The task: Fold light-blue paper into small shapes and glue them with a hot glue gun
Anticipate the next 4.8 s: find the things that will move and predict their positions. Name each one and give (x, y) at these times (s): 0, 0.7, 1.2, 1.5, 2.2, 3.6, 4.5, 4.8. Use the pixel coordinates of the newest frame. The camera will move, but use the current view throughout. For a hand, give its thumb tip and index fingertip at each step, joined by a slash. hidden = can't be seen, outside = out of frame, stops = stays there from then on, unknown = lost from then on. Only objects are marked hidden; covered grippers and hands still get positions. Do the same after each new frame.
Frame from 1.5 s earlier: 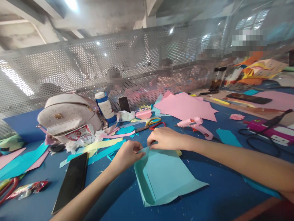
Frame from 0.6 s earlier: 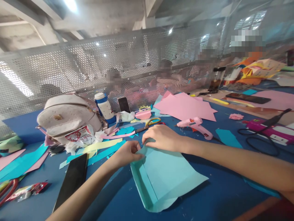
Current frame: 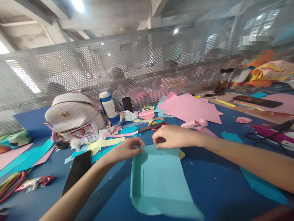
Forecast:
light-blue folded paper: (160, 181) (162, 182) (148, 172) (148, 173) (156, 181) (149, 150) (155, 153) (158, 151)
left hand: (145, 151)/(144, 149) (165, 196)/(164, 175) unknown
right hand: (158, 147)/(159, 148) (166, 158)/(172, 164) (168, 164)/(159, 164) (168, 165)/(161, 165) (169, 159)/(171, 161) (155, 162)/(148, 143) (159, 146)/(148, 147) (161, 141)/(151, 142)

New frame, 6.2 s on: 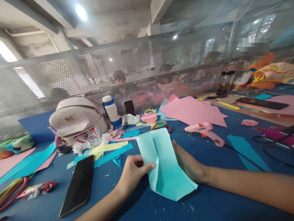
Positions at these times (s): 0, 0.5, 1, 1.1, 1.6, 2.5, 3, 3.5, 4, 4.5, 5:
light-blue folded paper: (164, 165) (168, 167) (169, 153) (169, 154) (167, 156) (163, 165) (162, 166) (161, 164) (157, 153) stops
left hand: (157, 165)/(157, 165) (157, 165)/(155, 166) (155, 164)/(153, 169) (156, 164)/(153, 170) (155, 163)/(152, 167) (154, 162)/(155, 164) (154, 163)/(157, 166) (159, 177)/(158, 164) (157, 172)/(157, 158) (159, 171)/(158, 162) (159, 174)/(158, 162)
right hand: (170, 138)/(152, 147) (152, 143)/(152, 138) (156, 132)/(163, 132) (156, 133)/(162, 132) (154, 135)/(158, 134) (156, 160)/(154, 159) (152, 160)/(153, 159) (152, 161)/(153, 162) (154, 160)/(158, 163) (151, 160)/(154, 162) (150, 163)/(154, 165)

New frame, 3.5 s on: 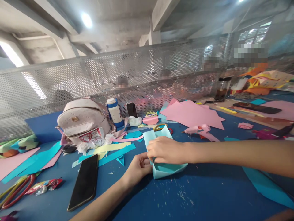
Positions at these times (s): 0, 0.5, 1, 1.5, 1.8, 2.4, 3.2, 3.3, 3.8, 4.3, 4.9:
light-blue folded paper: (163, 161) (159, 151) (160, 151) (159, 151) (160, 150) (160, 151) (161, 157) (161, 157) (159, 159) (160, 161) (163, 162)
left hand: (162, 170)/(160, 161) (160, 166)/(160, 156) (161, 166)/(160, 159) (162, 169)/(160, 159) (162, 166)/(161, 163) (161, 168)/(159, 171) (153, 157)/(153, 171) (152, 157)/(153, 169) (151, 157)/(153, 152) (153, 159)/(156, 160) (154, 159)/(159, 158)
right hand: (155, 159)/(155, 160) (157, 157)/(160, 160) (154, 157)/(157, 159) (153, 160)/(157, 162) (154, 160)/(158, 161) (153, 157)/(155, 158) (149, 159)/(150, 153) (149, 158)/(151, 156) (151, 158)/(153, 160) (149, 162)/(153, 160) (146, 160)/(153, 156)

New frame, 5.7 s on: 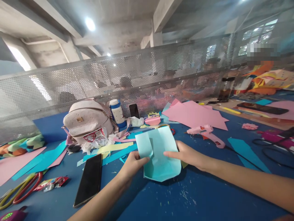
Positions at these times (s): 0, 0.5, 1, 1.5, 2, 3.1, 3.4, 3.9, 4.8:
left hand: (154, 157)/(154, 159) (155, 160)/(152, 161) (153, 161)/(152, 167) (157, 160)/(155, 155) (156, 158)/(154, 153) (152, 160)/(152, 158) (152, 164)/(155, 161) (150, 166)/(153, 162) (151, 164)/(152, 163)
right hand: (163, 151)/(158, 144) (167, 192)/(156, 176) (163, 186)/(165, 178) (164, 182)/(167, 177) (169, 147)/(169, 145) (161, 179)/(155, 169) (153, 183)/(155, 177) (154, 185)/(156, 180) (156, 185)/(154, 180)

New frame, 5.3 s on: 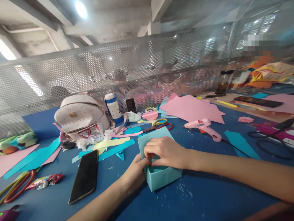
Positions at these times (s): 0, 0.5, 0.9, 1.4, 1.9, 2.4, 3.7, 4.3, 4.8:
light-blue folded paper: (159, 161) (158, 166) (154, 166) (157, 170) (158, 165) (155, 149) (153, 145) (157, 149) (160, 150)
left hand: (156, 160)/(154, 158) (146, 146)/(156, 147) (139, 140)/(155, 137) (138, 139)/(151, 136) (139, 141)/(153, 133) (154, 154)/(154, 139) (151, 153)/(150, 141) (154, 154)/(151, 142) (150, 155)/(151, 161)
right hand: (150, 163)/(151, 159) (147, 163)/(145, 158) (148, 157)/(144, 162) (148, 157)/(140, 161) (150, 149)/(151, 152) (153, 140)/(152, 143) (153, 136)/(153, 140) (152, 138)/(154, 139) (147, 141)/(149, 147)

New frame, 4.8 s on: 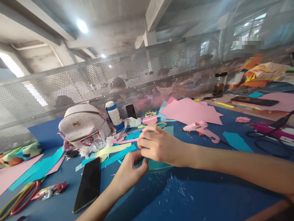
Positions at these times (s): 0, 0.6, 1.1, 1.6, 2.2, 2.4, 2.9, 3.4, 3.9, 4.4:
light-blue folded paper: (157, 153) (152, 150) (150, 146) (150, 147) (148, 150) (151, 149) (154, 151) (157, 154) (155, 161) (154, 166)
left hand: (149, 159)/(149, 165) (150, 154)/(149, 164) (143, 155)/(140, 165) (144, 154)/(143, 161) (146, 155)/(145, 161) (146, 157)/(145, 165) (148, 159)/(144, 169) (152, 158)/(149, 169) (153, 160)/(153, 160) (153, 163)/(150, 157)
right hand: (144, 146)/(146, 151) (155, 144)/(153, 138) (167, 149)/(164, 144) (167, 156)/(162, 150) (168, 157)/(163, 152) (167, 156)/(165, 149) (166, 154)/(169, 153) (164, 160)/(160, 149) (159, 164)/(167, 154) (158, 171)/(155, 160)

